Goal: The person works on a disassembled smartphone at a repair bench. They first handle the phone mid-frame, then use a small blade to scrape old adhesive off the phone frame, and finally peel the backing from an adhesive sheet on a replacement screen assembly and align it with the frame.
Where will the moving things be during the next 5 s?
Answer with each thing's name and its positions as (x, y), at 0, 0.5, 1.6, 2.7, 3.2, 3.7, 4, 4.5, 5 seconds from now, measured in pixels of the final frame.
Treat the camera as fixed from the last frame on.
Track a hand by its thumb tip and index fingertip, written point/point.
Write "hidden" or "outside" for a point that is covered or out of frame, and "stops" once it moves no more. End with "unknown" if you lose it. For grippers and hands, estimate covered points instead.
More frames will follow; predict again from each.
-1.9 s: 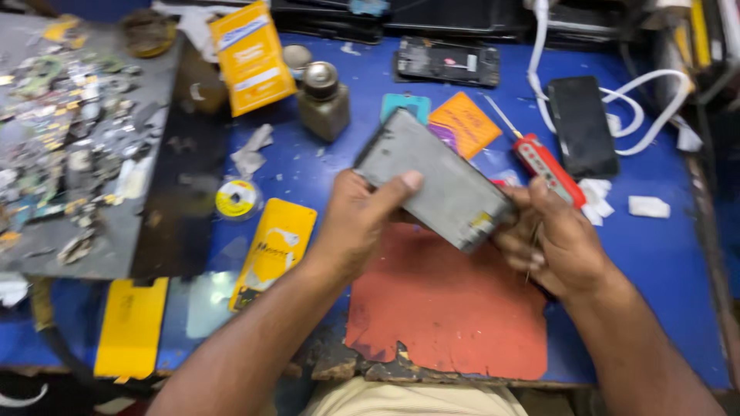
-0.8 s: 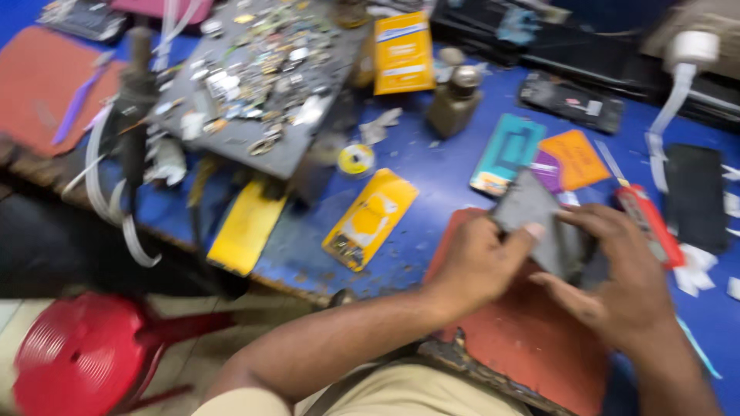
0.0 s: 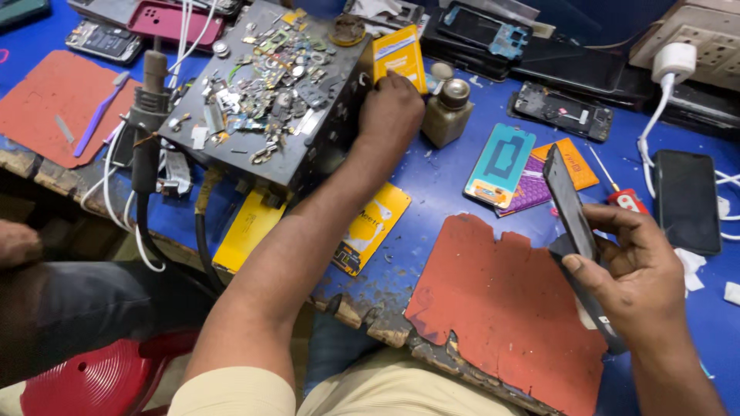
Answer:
smartphone mid-frame with grey metal plate: (571, 210) (637, 206) (485, 317) (479, 313) stops
yellow padded envelope: (398, 60) (395, 60) (486, 317) stops
black glue tube: hidden hidden hidden hidden hidden (329, 227) (485, 289) (491, 348) (493, 370)
left hand: (407, 89)/(397, 65) (378, 118)/(364, 78) (396, 295)/(421, 278) (126, 144)/(117, 125) (156, 126)/(149, 113) (299, 228)/(299, 195) (451, 321)/(446, 288) (477, 376)/(482, 331) (491, 393)/(486, 354)
right hand: (570, 257)/(593, 212) (683, 263)/(622, 204) (494, 368)/(497, 318) (500, 298)/(495, 271) unknown

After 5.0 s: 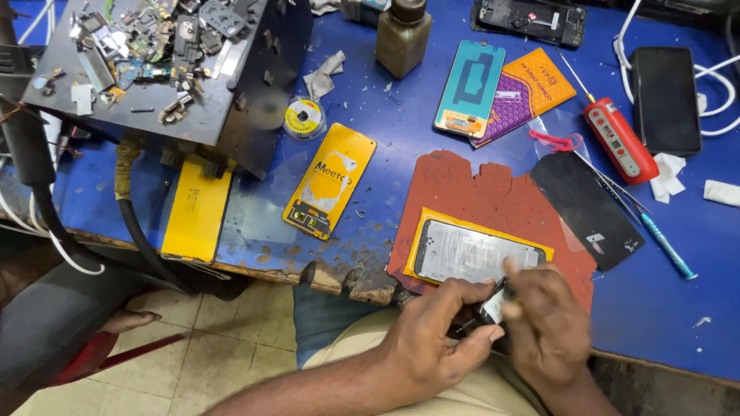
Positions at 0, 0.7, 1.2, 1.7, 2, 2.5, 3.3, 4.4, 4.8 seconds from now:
smartphone mid-frame with grey metal plate: (479, 257) (479, 257) (479, 257) (479, 257) (479, 257) (466, 249) stops
black glue tube: (491, 309) (513, 287) (489, 275) (653, 238) (527, 247) (455, 233) (447, 234) (444, 243) (444, 246)
left hand: (492, 333)/(483, 294) (466, 316)/(456, 269) (441, 292)/(434, 288) (391, 267)/(387, 264) (424, 303)/(430, 286) (421, 287)/(422, 274) stops
right hand: (501, 298)/(508, 264) (513, 301)/(514, 271) (483, 292)/(488, 251) (620, 254)/(652, 216) (518, 260)/(537, 229) (452, 243)/(459, 213) (445, 246)/(454, 215) (447, 256)/(452, 226) (444, 258)/(451, 225)

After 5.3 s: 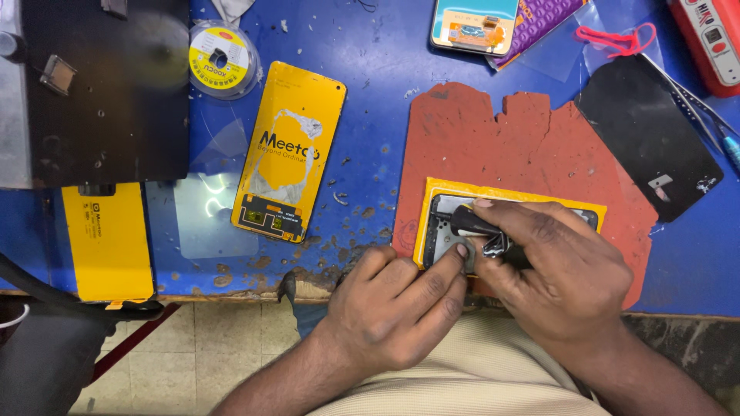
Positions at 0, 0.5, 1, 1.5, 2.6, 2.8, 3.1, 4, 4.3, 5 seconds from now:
black glue tube: (478, 226) (480, 216) (477, 217) (483, 215) (487, 217) (490, 218) (497, 217) (509, 222) (510, 222) (523, 225)
right hand: (481, 244)/(487, 205) (476, 232)/(491, 193) (480, 233)/(493, 196) (481, 234)/(497, 195) (490, 234)/(505, 196) (490, 232)/(505, 193) (494, 230)/(510, 194) (507, 236)/(526, 197) (509, 242)/(526, 201) (522, 237)/(542, 201)

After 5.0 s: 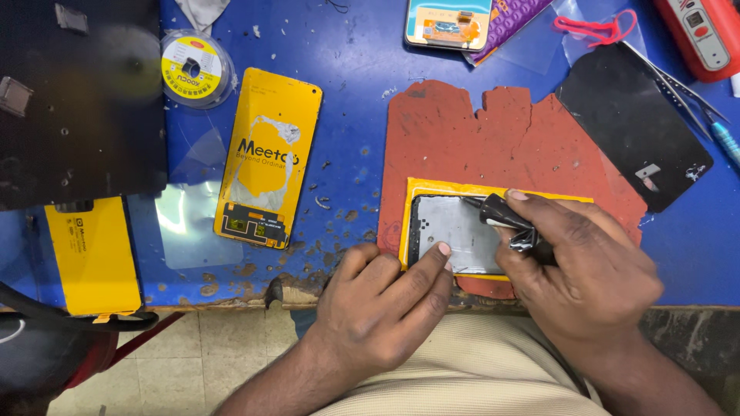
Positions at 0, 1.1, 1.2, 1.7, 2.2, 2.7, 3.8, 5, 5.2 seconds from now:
black glue tube: (506, 218) (523, 220) (514, 221) (528, 222) (538, 223) (545, 223) (547, 222) (569, 220) (572, 221)
left hand: (436, 291)/(440, 277) (437, 292)/(443, 273) (438, 292)/(444, 273) (440, 290)/(443, 273) (441, 287)/(445, 271) (439, 288)/(446, 269) (440, 280)/(447, 263) (440, 276)/(452, 259) (441, 274)/(452, 260)
right hand: (507, 230)/(523, 194) (519, 231)/(539, 197) (516, 231)/(533, 196) (526, 231)/(547, 198) (534, 232)/(557, 200) (539, 231)/(564, 200) (546, 229)/(570, 199) (567, 230)/(593, 199) (567, 228)/(595, 200)

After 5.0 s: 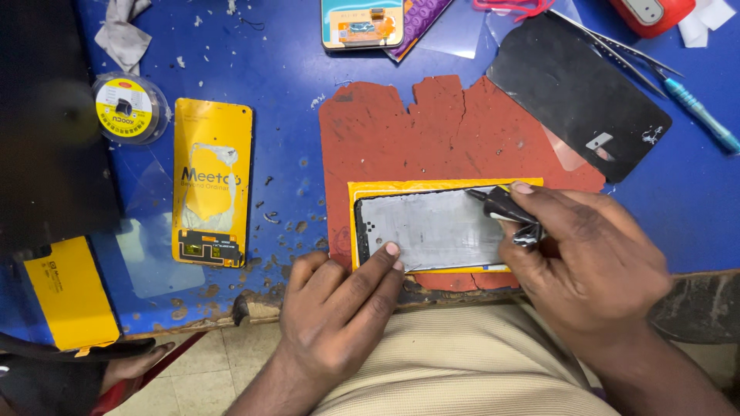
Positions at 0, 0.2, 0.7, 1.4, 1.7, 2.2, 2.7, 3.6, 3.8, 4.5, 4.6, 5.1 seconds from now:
black glue tube: (511, 210) (514, 212) (523, 211) (523, 210) (542, 211) (550, 213) (554, 215) (563, 216) (559, 214) (568, 214) (571, 215) (580, 217)
right hand: (514, 221)/(528, 186) (514, 219)/(530, 188) (519, 222)/(539, 190) (522, 221)/(545, 191) (539, 222)/(563, 190) (544, 220)/(568, 189) (550, 220)/(575, 188) (559, 222)/(586, 193) (555, 222)/(580, 190) (565, 219)/(593, 193) (564, 220)/(595, 195) (580, 221)/(605, 194)

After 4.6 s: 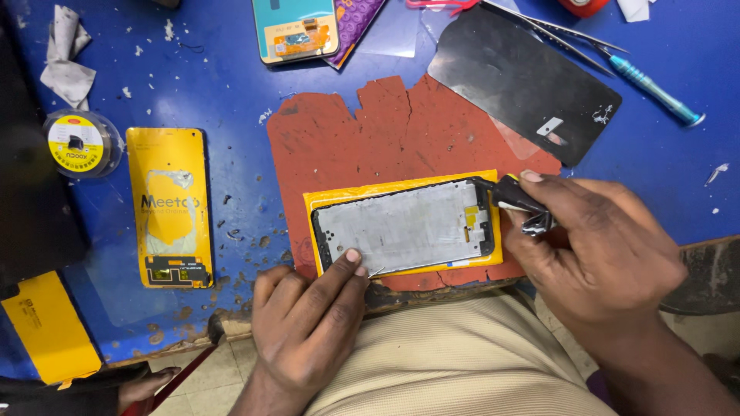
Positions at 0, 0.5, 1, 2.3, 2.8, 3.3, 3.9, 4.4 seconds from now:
black glue tube: (521, 201) (530, 203) (534, 215) (362, 258) (361, 271) (359, 269) (360, 275) (364, 277)
glue cap with needle pin: hidden hidden hidden (328, 336) (331, 330) (332, 325) (332, 325) (314, 293)
left hand: (359, 279)/(361, 271) (358, 278)/(360, 272) (357, 282)/(359, 273) (319, 345)/(310, 337) (319, 340)/(312, 331) (319, 337)/(314, 327) (321, 338)/(313, 326) (296, 295)/(297, 283)
right hand: (518, 207)/(540, 180) (533, 207)/(548, 177) (545, 226)/(551, 195) (369, 268)/(352, 236) (371, 282)/(349, 251) (373, 280)/(347, 252) (373, 285)/(348, 258) (381, 287)/(356, 260)

